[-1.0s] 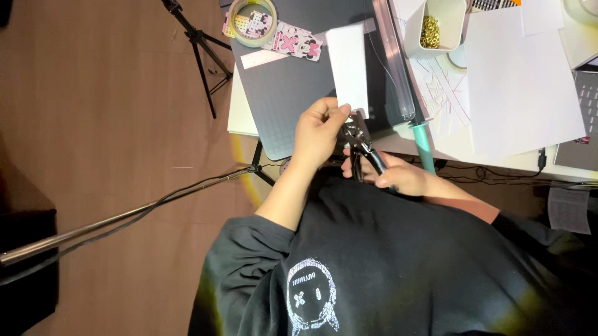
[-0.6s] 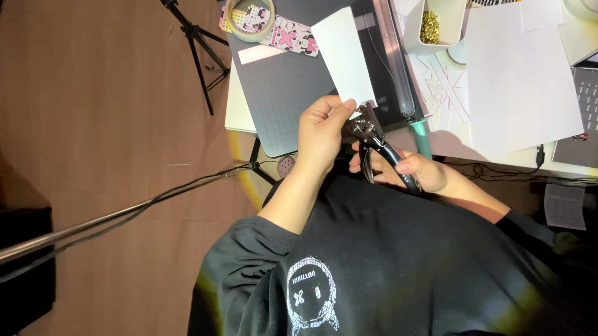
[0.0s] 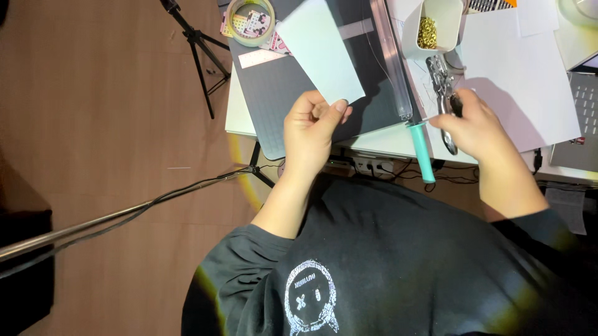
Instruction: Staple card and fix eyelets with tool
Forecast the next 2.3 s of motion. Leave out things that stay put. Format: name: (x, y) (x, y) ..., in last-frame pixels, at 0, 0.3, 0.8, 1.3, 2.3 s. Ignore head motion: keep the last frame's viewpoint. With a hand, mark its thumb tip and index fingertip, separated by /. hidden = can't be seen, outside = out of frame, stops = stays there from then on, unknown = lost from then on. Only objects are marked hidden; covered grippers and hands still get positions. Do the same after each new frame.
princess multiplication card stack with white back: (322, 52) (358, 142) (357, 141) (374, 143) (370, 124)
metal eyelet punch pliers with black handles: (445, 96) (435, 98) (432, 88) (434, 88) (441, 88)
left hand: (341, 104)/(336, 102) (345, 105)/(346, 108) (345, 106)/(350, 116) (362, 111)/(350, 85) (365, 120)/(370, 109)
right hand: (436, 119)/(455, 88) (420, 114)/(448, 97) (421, 103)/(444, 90) (383, 99)/(386, 89) (375, 121)/(383, 118)

